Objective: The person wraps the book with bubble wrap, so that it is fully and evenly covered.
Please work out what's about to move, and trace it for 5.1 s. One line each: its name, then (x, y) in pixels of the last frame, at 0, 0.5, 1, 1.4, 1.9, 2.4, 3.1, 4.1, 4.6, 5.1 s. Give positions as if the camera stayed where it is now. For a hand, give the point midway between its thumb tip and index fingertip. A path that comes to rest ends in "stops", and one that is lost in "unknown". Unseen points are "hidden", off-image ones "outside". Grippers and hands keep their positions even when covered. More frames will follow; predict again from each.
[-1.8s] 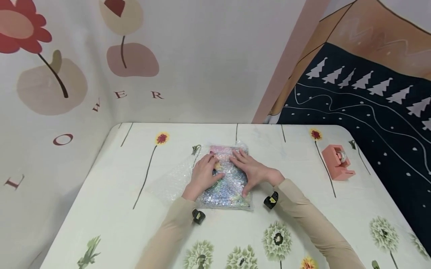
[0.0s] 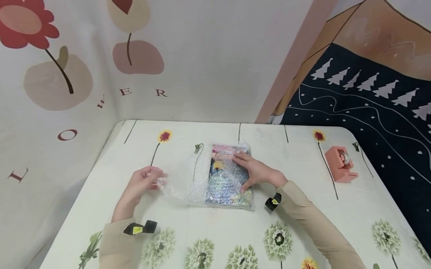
clear bubble wrap sheet: (210, 176) (216, 176) (230, 176) stops
left hand: (156, 174) (178, 166) (225, 176) (235, 183) (241, 190) (245, 197) (227, 177) stops
right hand: (231, 175) (231, 175) (231, 175) (232, 173) (232, 163) (229, 167) (229, 167) (242, 164) (271, 155) (305, 153)

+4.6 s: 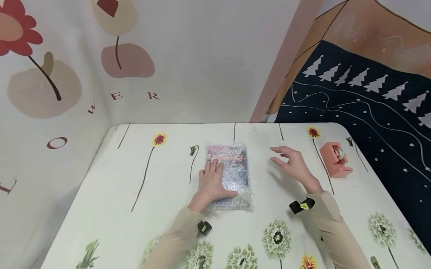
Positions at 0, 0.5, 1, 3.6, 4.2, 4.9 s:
piece of clear tape: hidden hidden hidden (350, 166) (347, 173) (346, 176)
right hand: (266, 154) (300, 151) (337, 154) (348, 170) (345, 174) (344, 178)

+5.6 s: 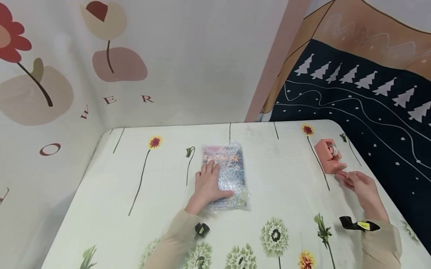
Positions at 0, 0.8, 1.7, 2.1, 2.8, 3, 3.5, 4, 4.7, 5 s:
piece of clear tape: (341, 172) (341, 175) (342, 171) (343, 176) (333, 165) (321, 161) (292, 152) (273, 146) (245, 152) (235, 158)
right hand: (340, 174) (336, 178) (340, 180) (339, 181) (327, 168) (318, 164) (292, 156) (273, 150) (244, 155) (233, 161)

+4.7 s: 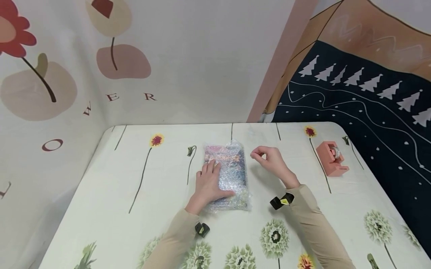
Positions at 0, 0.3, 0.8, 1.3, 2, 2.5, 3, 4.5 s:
piece of clear tape: (247, 152) (237, 158) (229, 163) (228, 163) (228, 166) (228, 168) stops
right hand: (246, 155) (234, 162) (226, 165) (226, 167) (226, 171) (227, 174) (236, 175) (230, 174)

